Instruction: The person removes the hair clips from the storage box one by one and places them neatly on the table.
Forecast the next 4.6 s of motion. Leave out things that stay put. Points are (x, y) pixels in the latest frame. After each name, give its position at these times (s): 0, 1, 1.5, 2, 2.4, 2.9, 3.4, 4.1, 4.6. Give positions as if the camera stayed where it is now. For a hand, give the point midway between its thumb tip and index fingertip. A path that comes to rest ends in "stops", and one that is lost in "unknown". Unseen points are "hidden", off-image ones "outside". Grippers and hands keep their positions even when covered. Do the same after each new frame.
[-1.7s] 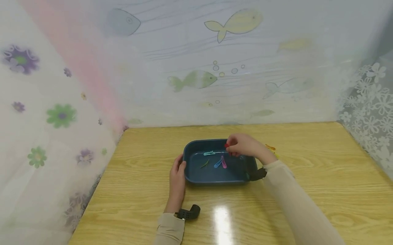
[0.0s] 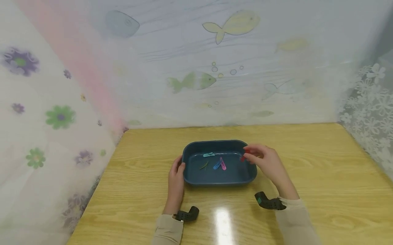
dark red hair clip: (244, 157) (255, 155) (255, 156) (259, 155) (266, 155) (271, 156) (274, 158) stops
right hand: (243, 152) (255, 156) (257, 157) (260, 159) (266, 158) (272, 157) (276, 159) stops

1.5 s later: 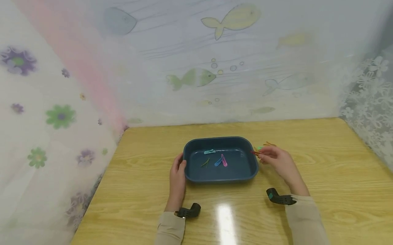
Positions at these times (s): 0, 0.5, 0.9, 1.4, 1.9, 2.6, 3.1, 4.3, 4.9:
dark red hair clip: (256, 152) (260, 152) (267, 151) (272, 152) (275, 155) (276, 155) (276, 156) (276, 156) hidden
right hand: (257, 154) (261, 155) (267, 155) (273, 153) (277, 155) (277, 157) (277, 157) (277, 154) (270, 150)

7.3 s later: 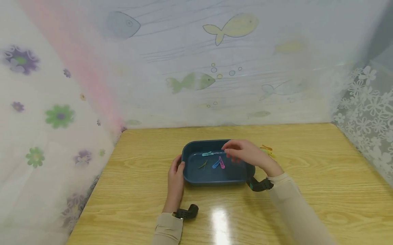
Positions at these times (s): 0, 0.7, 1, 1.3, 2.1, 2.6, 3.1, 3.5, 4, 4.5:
pink hair clip: (222, 163) (222, 163) (222, 163) (222, 164) (222, 160) (222, 157) (223, 152) (229, 153) (237, 157) (241, 157)
right hand: (222, 151) (217, 152) (218, 156) (218, 159) (221, 156) (222, 154) (224, 152) (230, 152) (237, 158) (241, 157)

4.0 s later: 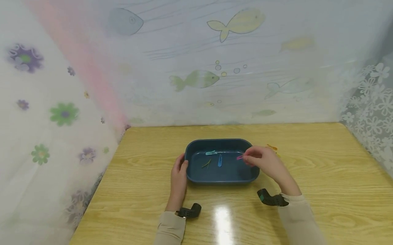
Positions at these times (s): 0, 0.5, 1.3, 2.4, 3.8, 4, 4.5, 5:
pink hair clip: (241, 157) (245, 157) (249, 154) (261, 149) (278, 153) (283, 151) stops
right hand: (241, 157) (245, 157) (250, 152) (262, 147) (279, 151) (284, 151) (286, 152) (287, 153)

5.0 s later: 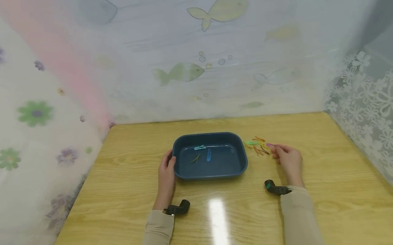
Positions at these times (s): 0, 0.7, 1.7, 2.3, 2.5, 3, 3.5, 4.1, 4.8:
right hand: (274, 145) (274, 145) (271, 145) (274, 145) (271, 143) (265, 141) (259, 139) (246, 140) (225, 138)

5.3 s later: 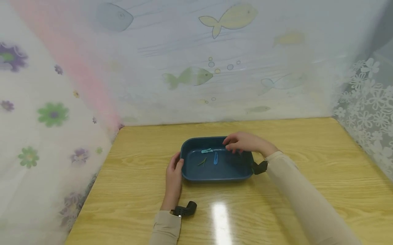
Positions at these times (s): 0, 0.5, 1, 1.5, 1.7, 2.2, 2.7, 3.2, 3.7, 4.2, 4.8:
blue hair clip: (216, 159) (216, 159) (216, 159) (215, 160) (218, 162) (220, 160) (220, 150) (225, 149) (230, 153) (236, 150) (244, 147)
right hand: (223, 145) (218, 150) (214, 153) (215, 156) (218, 157) (219, 155) (221, 147) (226, 147) (233, 151) (239, 147) (246, 145)

